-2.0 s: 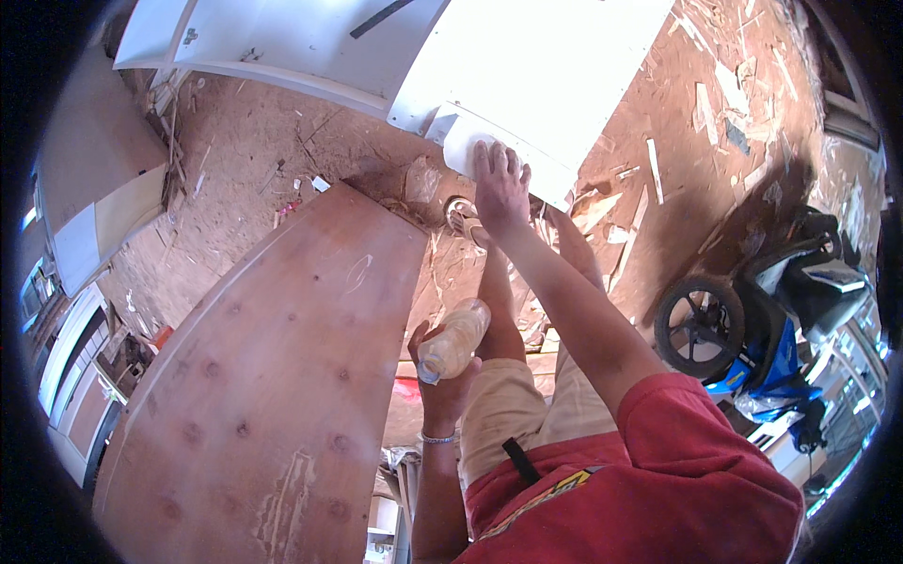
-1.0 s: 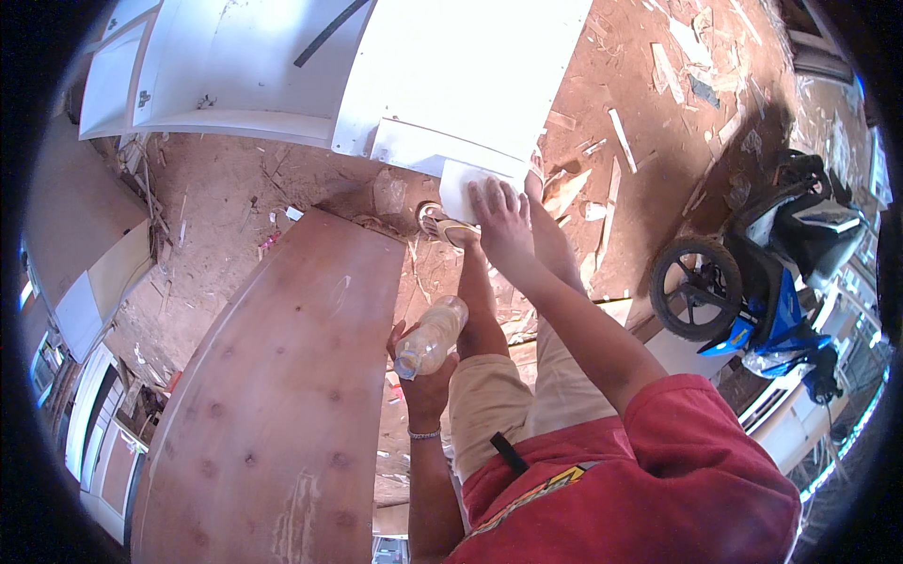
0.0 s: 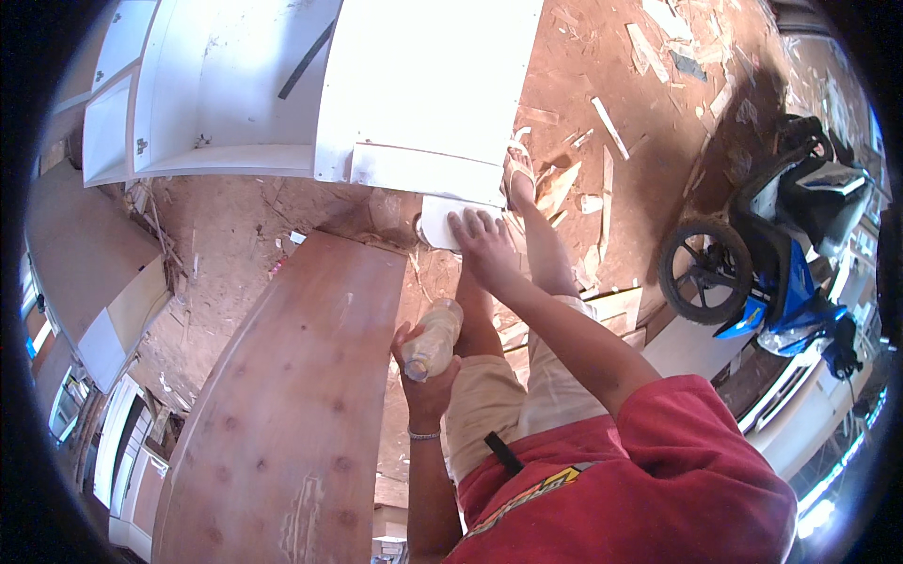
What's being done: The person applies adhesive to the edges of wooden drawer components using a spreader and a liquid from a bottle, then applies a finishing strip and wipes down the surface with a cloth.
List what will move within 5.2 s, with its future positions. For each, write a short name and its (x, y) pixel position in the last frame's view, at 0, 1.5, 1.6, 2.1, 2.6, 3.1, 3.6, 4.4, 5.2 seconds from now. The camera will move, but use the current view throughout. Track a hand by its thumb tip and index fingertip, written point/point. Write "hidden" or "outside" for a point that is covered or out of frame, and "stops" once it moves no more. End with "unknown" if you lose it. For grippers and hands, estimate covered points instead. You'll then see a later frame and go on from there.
white plastic glue spreader: (454, 223) (477, 210) (473, 203) (497, 224) (523, 232) hidden hidden hidden outside
clear plastic bottle of glue: (433, 338) (443, 335) (443, 333) (452, 332) (443, 333) (478, 262) hidden hidden hidden
left hand: (459, 361)/(409, 325) (467, 360)/(422, 321) (468, 356)/(425, 317) (477, 355)/(436, 315) (467, 356)/(425, 315) (521, 315)/(391, 137) unknown
right hand: (467, 244)/(455, 212) (483, 232)/(474, 202) (481, 226)/(470, 199) (510, 234)/(495, 218) (553, 246)/(528, 218) unknown

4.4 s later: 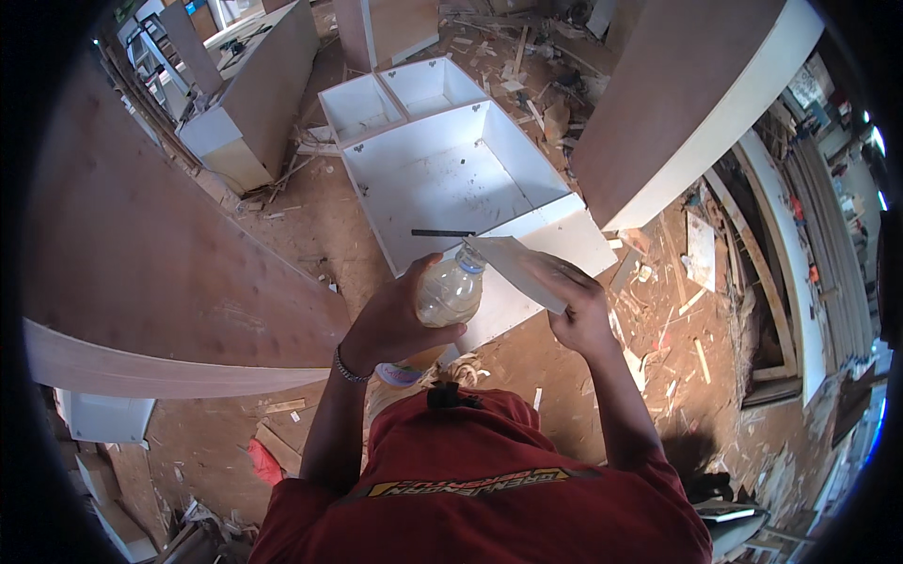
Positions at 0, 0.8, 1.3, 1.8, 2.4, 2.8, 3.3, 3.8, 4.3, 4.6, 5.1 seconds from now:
white plastic glue spreader: (522, 271) (321, 428) (305, 484) (270, 547) outside outside (172, 500) (136, 399) (139, 280) (139, 222) (151, 189)
clear plastic bottle of glue: (449, 292) hidden hidden (320, 523) outside (273, 546) (187, 499) (149, 413) (143, 295) (146, 230) (158, 192)
left hand: (460, 329)/(436, 258) (349, 443)/(343, 401) (341, 493)/(323, 475) (296, 526)/(289, 528) outside (260, 551)/outside (182, 496)/(174, 495) (143, 402)/(141, 397) (141, 293)/(142, 289) (143, 230)/(144, 228) (155, 189)/(156, 190)
right hand: (551, 299)/(526, 261) (370, 457)/(324, 431) (362, 531)/(326, 515) (432, 472)/(436, 464) (305, 470)/(311, 465) (285, 454)/(291, 454) (158, 411)/(163, 411) (204, 400)/(207, 407) (179, 319)/(182, 319) (170, 256)/(169, 264) (178, 199)/(180, 202)

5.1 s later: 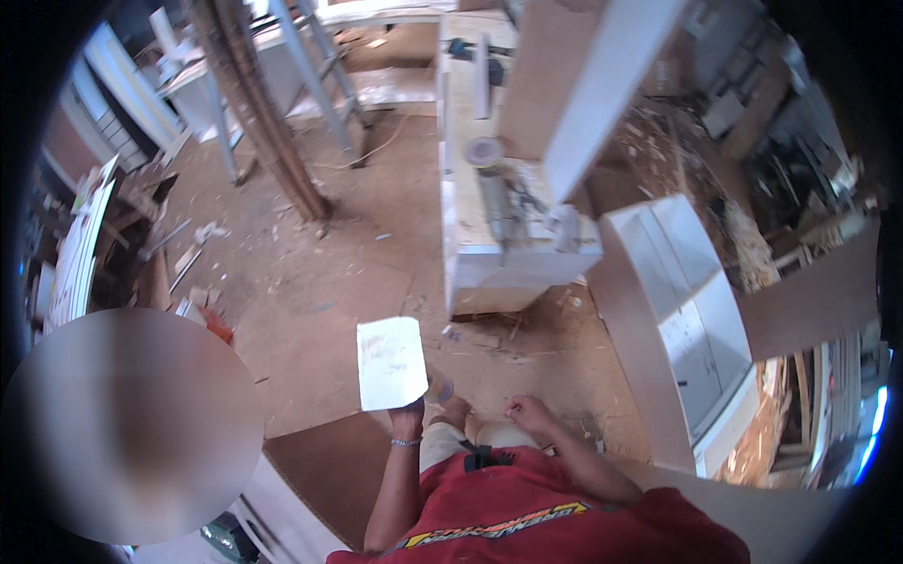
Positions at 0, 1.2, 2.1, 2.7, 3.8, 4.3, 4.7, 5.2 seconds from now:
white plastic glue spreader: (391, 362) (141, 330) (86, 293) (45, 288) hidden hidden hidden hidden
clear plastic bottle of glue: (436, 385) hidden (100, 277) (60, 279) hidden hidden hidden hidden
left hand: (421, 373)/(413, 368) (152, 315)/(141, 325) (95, 277)/(91, 290) (55, 277)/(52, 285) (78, 220)/(78, 223) (142, 147)/(142, 153) (171, 187)/(173, 191) (223, 210)/(225, 216)
right hand: (509, 407)/(509, 409) (249, 213)/(246, 214) (183, 211)/(188, 210) (167, 221)/(171, 222) (152, 262)/(157, 263) (167, 245)/(166, 247) (148, 293)/(149, 292) (180, 283)/(183, 288)

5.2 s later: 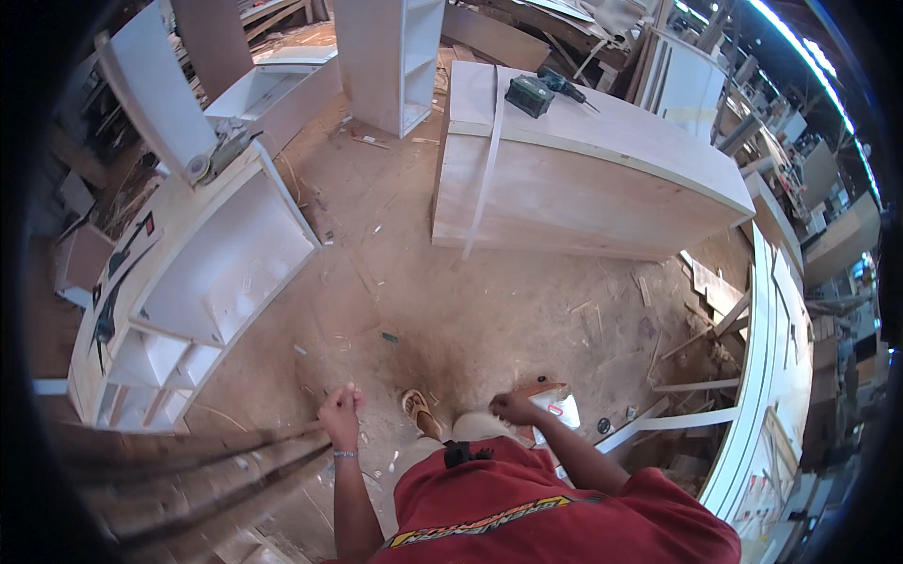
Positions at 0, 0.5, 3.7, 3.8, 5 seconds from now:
long pale edge banding strip: (492, 152) (492, 152) (277, 46) (273, 46) (143, 118)
left hand: (347, 385)/(356, 390) (343, 204)/(350, 212) unknown
right hand: (493, 408)/(495, 407) (493, 200)/(492, 201) (332, 56)/(330, 64) (337, 49)/(336, 56) (167, 84)/(158, 86)

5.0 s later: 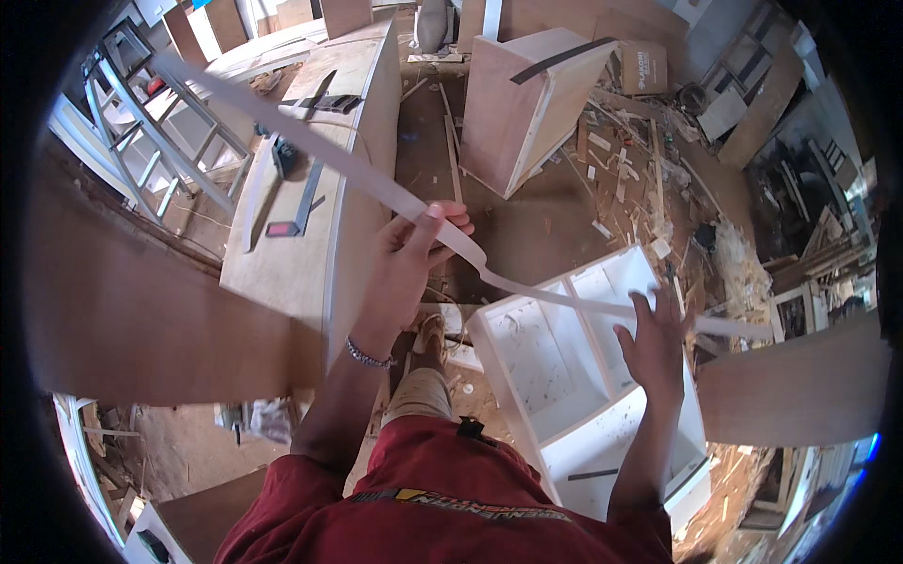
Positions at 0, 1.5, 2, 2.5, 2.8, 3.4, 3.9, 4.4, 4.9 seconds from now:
long pale edge banding strip: (459, 243) (680, 55) (615, 10) outside outside outside outside outside (579, 14)
curved dark-backed edge banding strip: (562, 58) (528, 15) (340, 46) (306, 89) (264, 126) (289, 150) (283, 149) (300, 97) (300, 97)
left hand: (435, 209)/(459, 215) (489, 50)/(487, 38) (318, 109)/(304, 101) (276, 180)/(263, 168) (237, 253)/(221, 244) (278, 316)/(252, 307) (229, 296)/(198, 288) outside outside
right hand: (613, 333)/(628, 298) (673, 43)/(683, 54) outside outside outside outside outside (492, 4)/(494, 0) (627, 57)/(626, 51)

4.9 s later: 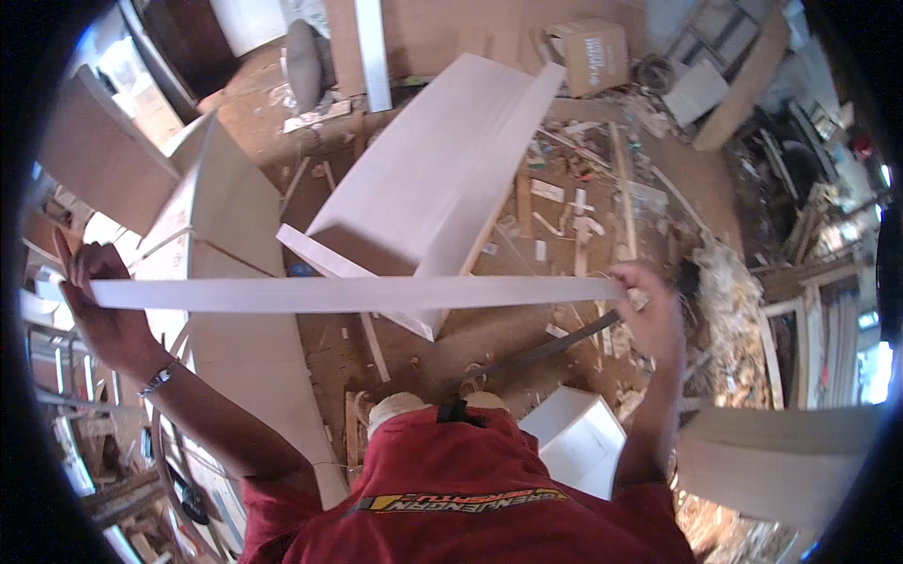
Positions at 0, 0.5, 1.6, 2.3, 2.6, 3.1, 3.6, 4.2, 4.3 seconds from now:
long pale edge banding strip: (451, 292) (339, 160) (432, 135) (239, 48) (415, 74) (472, 114) (439, 195) (404, 171) (414, 155)
left hand: (65, 283)/(65, 234) (195, 317)/(203, 296) (398, 200)/(410, 197) (217, 68)/(267, 56) (231, 153)/(244, 151) (192, 335)/(192, 326) (405, 188)/(390, 181) (478, 152)/(451, 143) (458, 190)/(427, 187)
right hand: (609, 292)/(611, 265) outside (420, 225)/(368, 218) unknown

